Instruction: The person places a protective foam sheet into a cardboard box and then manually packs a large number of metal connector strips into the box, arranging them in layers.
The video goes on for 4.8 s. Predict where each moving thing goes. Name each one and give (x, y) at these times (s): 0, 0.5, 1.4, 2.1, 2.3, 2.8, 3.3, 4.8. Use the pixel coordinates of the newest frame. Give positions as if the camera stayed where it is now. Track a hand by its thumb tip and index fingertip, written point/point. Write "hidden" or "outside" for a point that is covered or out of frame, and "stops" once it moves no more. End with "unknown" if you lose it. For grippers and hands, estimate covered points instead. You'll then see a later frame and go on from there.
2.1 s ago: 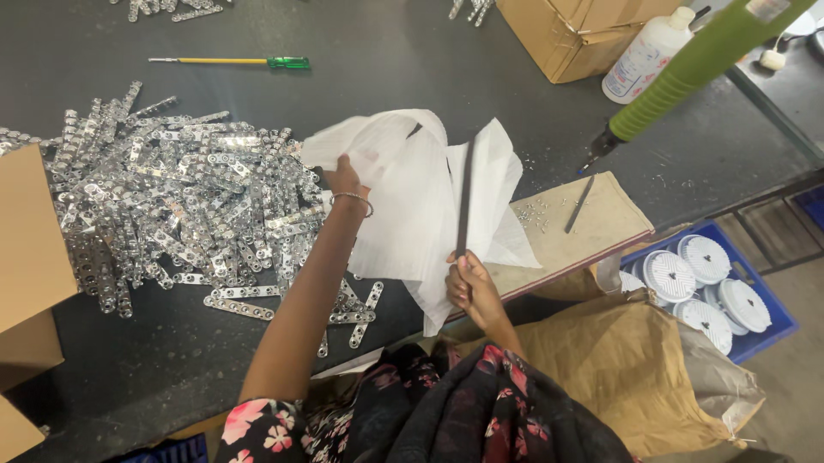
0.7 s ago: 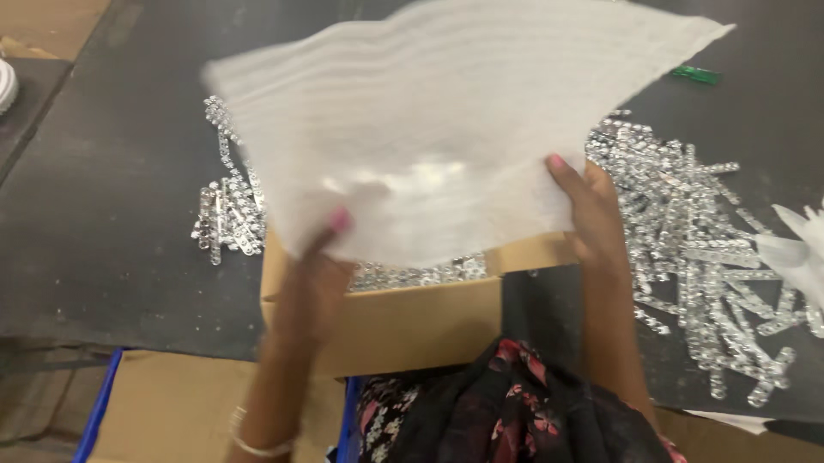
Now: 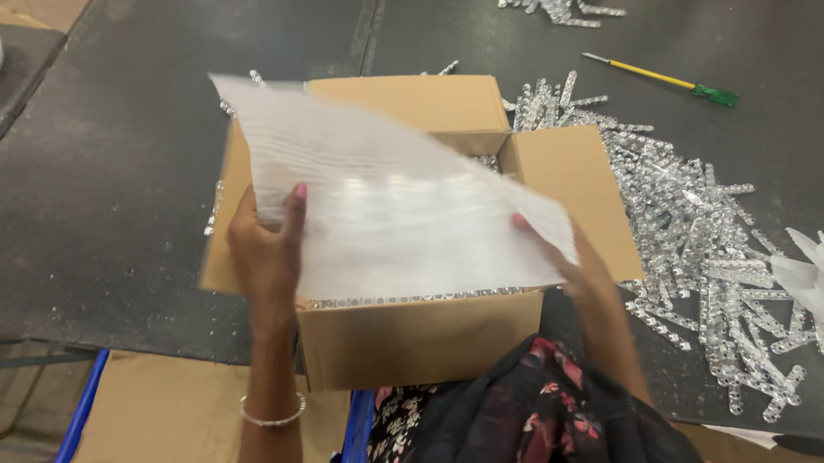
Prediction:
white foam sheet: (393, 206) (369, 225) (363, 207) (375, 221) (375, 218) (361, 225) (362, 236) (367, 232)
left hand: (305, 190)/(284, 192) (268, 232)/(234, 229) (272, 256)/(271, 252) (287, 276)/(285, 271) (294, 264)/(287, 264) (351, 256)/(330, 211) (345, 272)/(318, 224) (347, 234)/(304, 191)
right hand: (523, 221)/(518, 211) (453, 177)/(467, 164) (441, 182)/(445, 156) (401, 261)/(382, 250) (399, 286)/(374, 249) (429, 276)/(373, 297) (420, 303)/(413, 278) (405, 302)/(387, 232)

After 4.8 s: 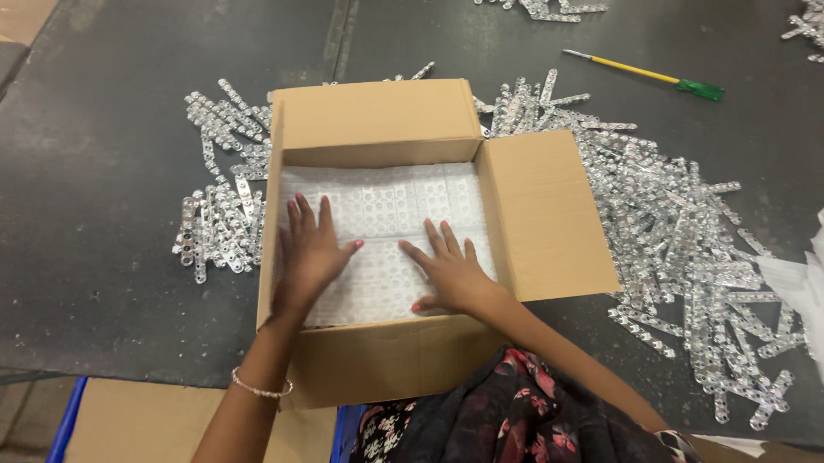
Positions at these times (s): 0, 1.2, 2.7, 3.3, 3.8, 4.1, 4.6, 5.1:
white foam sheet: (382, 242) (399, 231) (377, 224) (386, 242) (374, 257) (378, 258) stops
handful of metal connector strips: hidden (645, 168) (674, 128) (701, 128) (505, 144) (385, 214) (341, 265) (341, 265)
left hand: (362, 242)/(319, 197) (374, 253)/(330, 185) (371, 249)/(333, 181) (380, 262)/(406, 221) (379, 303)/(390, 222) (369, 290)/(356, 213) (292, 231)/(274, 207) (337, 217)/(319, 217)
right hand: (419, 317)/(403, 243) (619, 187)/(644, 139) (654, 169)/(695, 126) (687, 162)/(683, 164) (517, 212)/(511, 184) (398, 253)/(390, 220) (384, 243)/(386, 240) (415, 293)/(419, 284)

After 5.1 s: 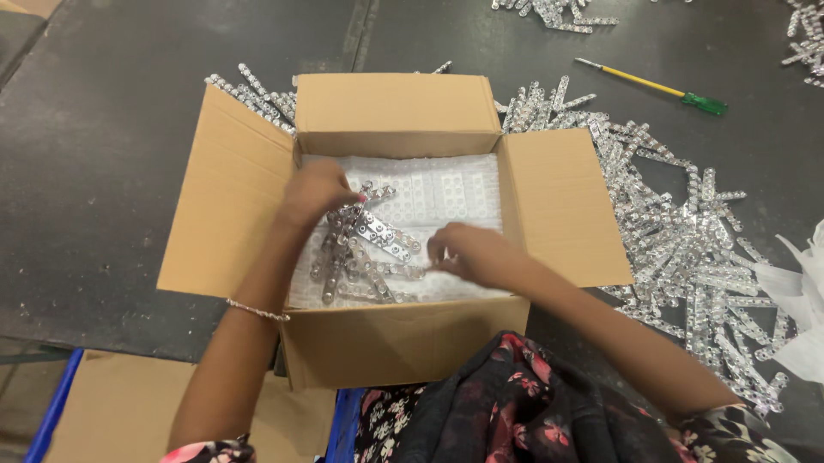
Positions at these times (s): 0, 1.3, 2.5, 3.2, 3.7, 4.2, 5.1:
perforated metal strip: hidden (471, 181) (487, 175) (493, 193) (491, 186) stops
left hand: (361, 197)/(342, 197) (469, 171)/(462, 179) (478, 167)/(480, 171) (480, 181)/(472, 185) (479, 164)/(470, 170) (500, 206)/(492, 169) (315, 211)/(313, 207)
right hand: (437, 270)/(440, 262) (501, 219)/(501, 213) (492, 177)/(499, 167) (572, 185)/(571, 175) (583, 205)/(582, 190) (565, 199)/(558, 189) (355, 196)/(352, 194)

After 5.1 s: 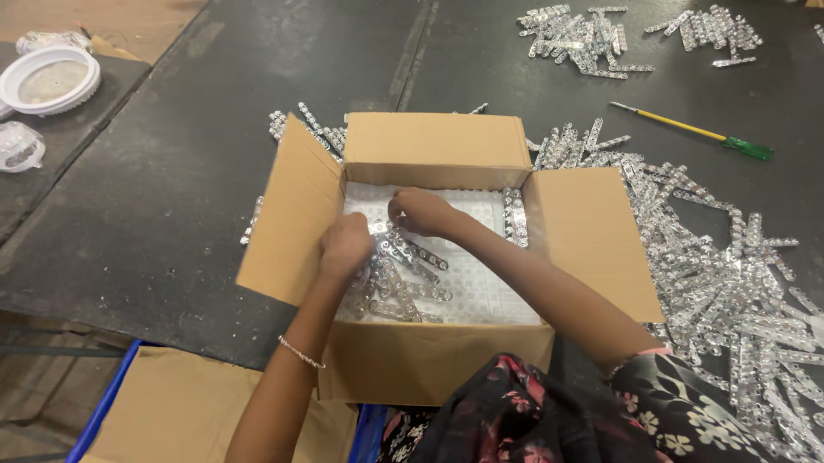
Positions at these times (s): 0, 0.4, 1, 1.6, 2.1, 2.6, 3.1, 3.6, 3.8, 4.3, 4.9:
perforated metal strip: (390, 228) (446, 204) (494, 215) (497, 214) stops
perforated metal strip: hidden (376, 244) (477, 215) (483, 213) (479, 217) (487, 211) (490, 212) (498, 217) (498, 219) (490, 213) (490, 213)
left hand: (362, 235)/(360, 231) (366, 239)/(364, 233) (478, 186)/(472, 185) (494, 218)/(472, 213) (484, 213)/(467, 211) (486, 208)/(473, 216) (490, 206)/(486, 211) (507, 250)/(488, 217) (496, 246)/(489, 218) (491, 235)/(475, 197) (373, 244)/(359, 243)
right hand: (398, 223)/(396, 221) (450, 200)/(454, 204) (502, 205)/(509, 212) (507, 205)/(513, 207) (491, 211)/(506, 222) (505, 206)/(515, 206) (512, 206)/(517, 203) (545, 232)/(554, 238) (558, 259)/(561, 262) (500, 264)/(505, 266) (416, 257)/(422, 255)

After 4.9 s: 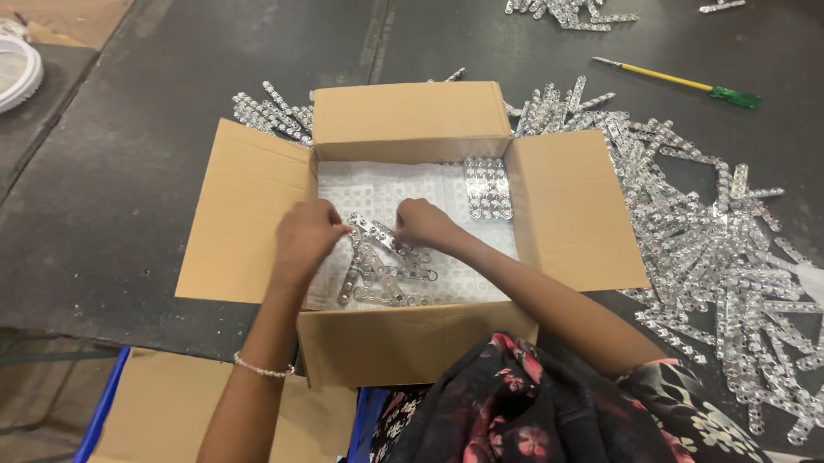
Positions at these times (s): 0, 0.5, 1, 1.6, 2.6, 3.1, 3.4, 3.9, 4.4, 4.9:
perforated metal strip: (379, 234) (339, 179) (324, 197) hidden (320, 198) (323, 188) stops
perforated metal strip: hidden hidden hidden hidden (391, 242) (386, 232) (365, 187) (336, 191) stops
perforated metal strip: hidden hidden hidden hidden (352, 249) (344, 229) (316, 214) (311, 218) (317, 201) (356, 191)
left hand: (351, 230)/(336, 230) (367, 241)/(344, 225) (359, 251)/(338, 231) (358, 252)/(353, 250) (364, 260)/(344, 263) (345, 230)/(330, 235) (316, 209)/(308, 215) (309, 212)/(306, 220) (313, 205)/(315, 202) (344, 220)/(337, 221)
right hand: (399, 238)/(405, 236) (346, 171)/(348, 180) (327, 183)/(339, 189) (323, 183)/(324, 170) (329, 185)/(333, 179) (371, 222)/(379, 212) (366, 176)/(369, 181) (340, 172)/(350, 178) (331, 197)/(332, 209) (363, 186)/(365, 191)

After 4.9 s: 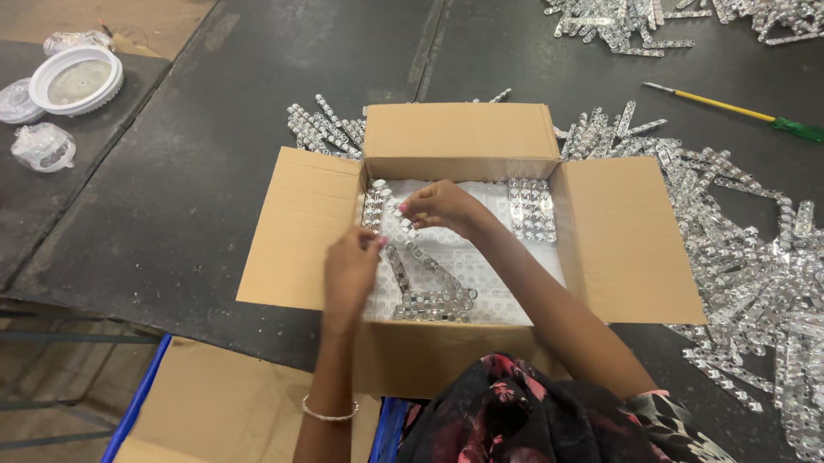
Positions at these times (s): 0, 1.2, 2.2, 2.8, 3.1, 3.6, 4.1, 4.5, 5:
perforated metal strip: (399, 273) (395, 276) (364, 259) (364, 261) (366, 262) (366, 262) (363, 264) (366, 260) (407, 211)
left hand: (384, 241)/(376, 241) (384, 254)/(373, 262) (359, 253)/(349, 263) (361, 254)/(350, 265) (361, 254)/(351, 265) (361, 255)/(351, 266) (357, 256)/(348, 268) (361, 250)/(353, 258) (388, 248)/(374, 246)
right hand: (404, 207)/(405, 212) (379, 218)/(374, 188) (381, 248)/(388, 219) (386, 240)/(391, 225) (384, 240)/(393, 228) (388, 238)/(395, 227) (384, 242)/(394, 228) (377, 232)/(384, 224) (408, 211)/(409, 215)

